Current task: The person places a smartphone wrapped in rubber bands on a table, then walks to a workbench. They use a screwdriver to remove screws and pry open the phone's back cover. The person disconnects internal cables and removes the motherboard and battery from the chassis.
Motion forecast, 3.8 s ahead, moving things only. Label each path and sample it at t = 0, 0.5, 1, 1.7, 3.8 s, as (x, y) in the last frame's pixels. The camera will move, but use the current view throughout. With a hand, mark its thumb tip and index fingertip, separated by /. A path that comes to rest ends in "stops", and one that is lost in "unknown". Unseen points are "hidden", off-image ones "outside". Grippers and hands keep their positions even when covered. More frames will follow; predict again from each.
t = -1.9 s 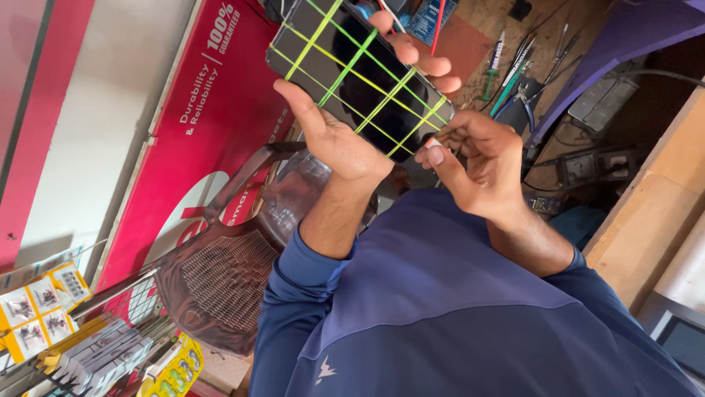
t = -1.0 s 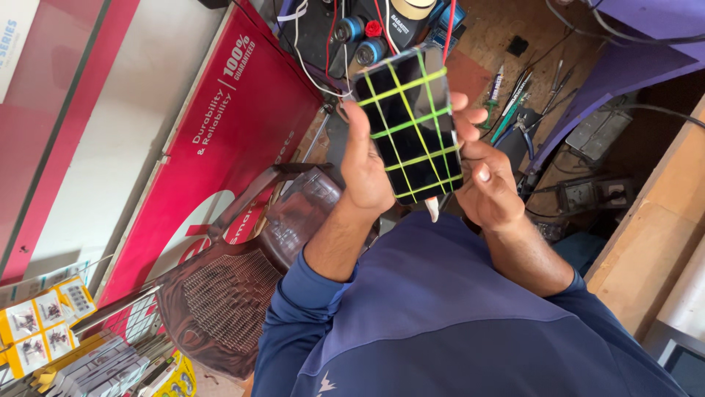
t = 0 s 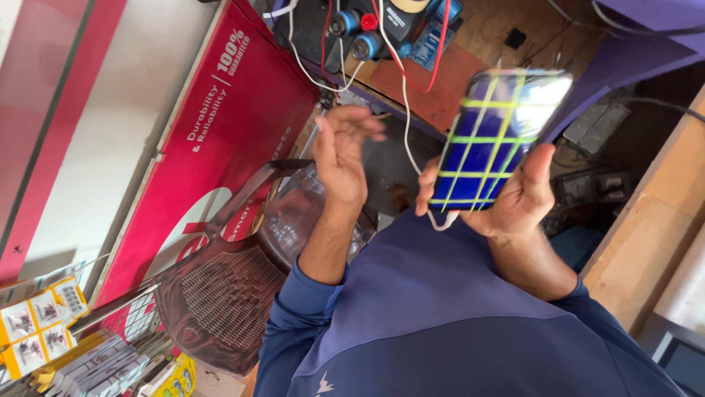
smartphone wrapped in green rubber bands: (496, 140) (506, 112) (504, 117) (520, 65) outside
white charging cable: (411, 154) (422, 145) (420, 140) (390, 139) (402, 59)
brown plastic chair: (248, 268) (248, 268) (248, 268) (248, 268) (299, 203)
left hand: (326, 120)/(371, 114) (417, 156)/(412, 151) (409, 153)/(404, 148) (387, 126)/(387, 121) (270, 243)/(240, 300)
right hand: (557, 149)/(458, 125) (550, 131)/(469, 116) (542, 131)/(470, 113) (550, 75)/(506, 60) (484, 3)/outside

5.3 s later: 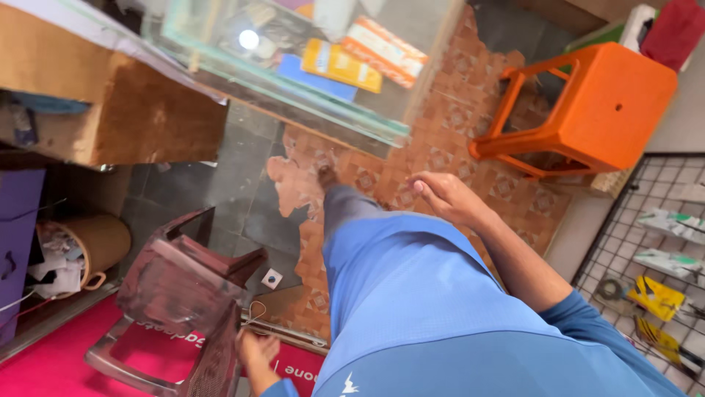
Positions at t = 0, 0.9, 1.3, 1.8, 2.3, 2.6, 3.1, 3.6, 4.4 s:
red work mat: hidden (447, 92) (447, 92) (447, 92) (448, 105) (451, 105) (462, 94) (484, 83) (507, 76)
opened phone with orange flex cables: hidden hidden hidden hidden hidden hidden outside (596, 9) (503, 64)
left hand: (240, 315)/(263, 329) (454, 236)/(449, 221) (453, 129)/(435, 115) (466, 107)/(430, 99) (453, 98)/(423, 87) (453, 100)/(423, 90) (461, 95)/(430, 85) (473, 96)/(443, 88) (488, 93)/(465, 52)
right hand: (415, 185)/(409, 184) (513, 216)/(519, 204) (547, 98)/(557, 72) (653, 13)/outside unknown

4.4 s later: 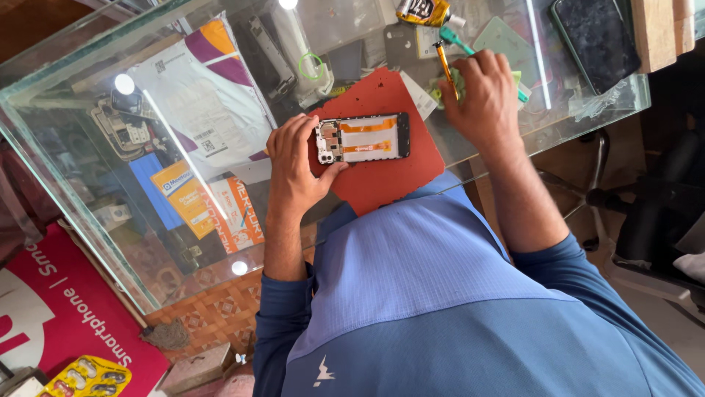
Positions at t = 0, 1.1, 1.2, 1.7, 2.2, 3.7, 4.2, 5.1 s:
orange screwdriver: (446, 68) (386, 167) (385, 148) (360, 148) (347, 160) stops
left hand: (347, 165)/(314, 117) (341, 161)/(327, 124) stops
right hand: (446, 79)/(454, 66) (382, 174)/(388, 159) (382, 160)/(395, 147) (357, 156)/(369, 144) (352, 169)/(350, 166) (351, 164)/(342, 161) (351, 170)/(343, 161) (355, 166)/(346, 155)

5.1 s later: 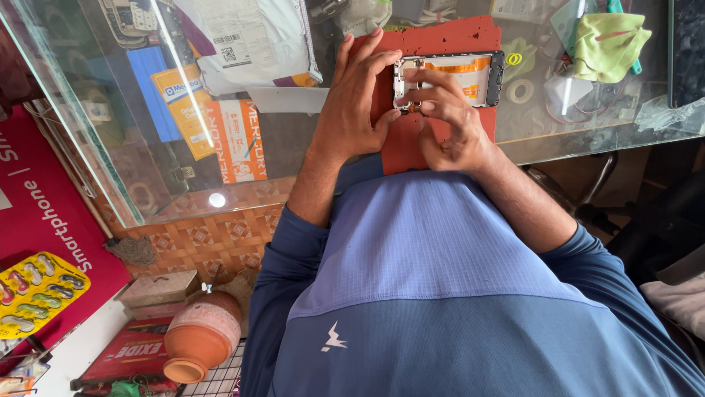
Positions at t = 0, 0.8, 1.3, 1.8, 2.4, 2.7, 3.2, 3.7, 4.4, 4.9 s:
orange screwdriver: (413, 107) (434, 92) (421, 102) (405, 114) (419, 107) (418, 104) (423, 96) (423, 95) (430, 77) (418, 93)
right hand: (417, 119)/(428, 101) (431, 104)/(451, 79) (418, 112)/(430, 89) (413, 121)/(407, 118) (409, 114)/(417, 96) (416, 107)/(428, 91) (409, 113)/(429, 80) (419, 106)/(432, 73) (419, 92)/(450, 68) (407, 99)/(419, 89)

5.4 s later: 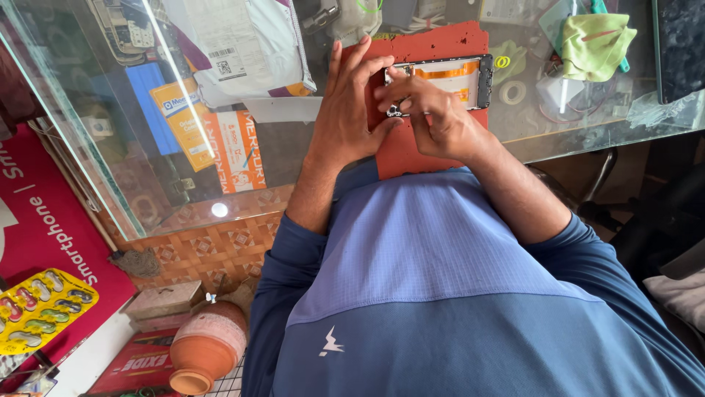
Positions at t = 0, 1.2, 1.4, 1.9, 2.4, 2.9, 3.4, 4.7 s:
opened phone with orange flex cables: (437, 86) (435, 85) (435, 85) (435, 84) (436, 84) (436, 87) (438, 86) (480, 91)
orange screwdriver: (403, 104) (406, 92) (405, 90) (403, 91) (414, 66) (395, 84) (397, 85) hidden
left hand: (402, 117)/(381, 60) (400, 113)/(376, 61) (398, 112)/(376, 59) (400, 113)/(378, 59) (403, 115)/(380, 56) (398, 113)/(375, 58) (397, 112)/(377, 57) (427, 114)/(411, 54)
right hand: (399, 108)/(410, 98) (398, 101)/(410, 79) (392, 104)/(410, 76) (409, 93)/(419, 66) (406, 82)/(429, 51) (394, 93)/(396, 82) (391, 97)/(401, 82) (431, 108)/(443, 82)

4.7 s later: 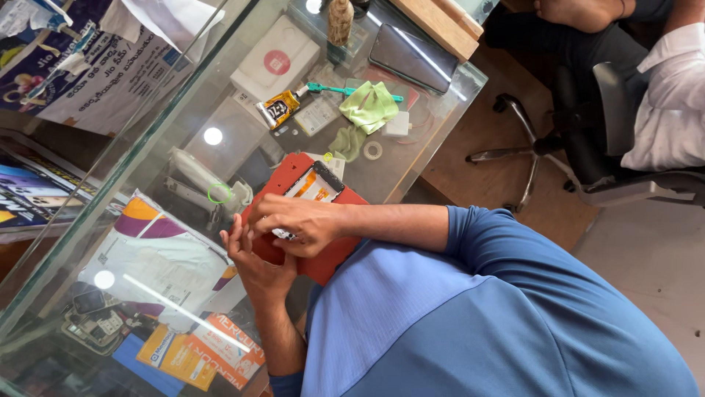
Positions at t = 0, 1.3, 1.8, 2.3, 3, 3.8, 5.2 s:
opened phone with orange flex cables: (307, 198) (259, 236) (259, 236) (260, 235) (260, 237) (255, 240) (257, 248)
orange screwdriver: hidden (275, 276) (238, 216) (226, 246) (225, 242) (225, 236) (216, 249)
left hand: (292, 237)/(243, 222) (268, 258)/(216, 253) (273, 255)/(216, 252) (274, 253)/(217, 251) (274, 254)/(215, 253) (270, 258)/(200, 252) outside
right hand: (279, 240)/(257, 232) (279, 251)/(256, 259) (245, 227)/(230, 203) (232, 248)/(214, 241) (235, 243)/(210, 235) (237, 234)/(212, 228) (235, 256)/(197, 250)

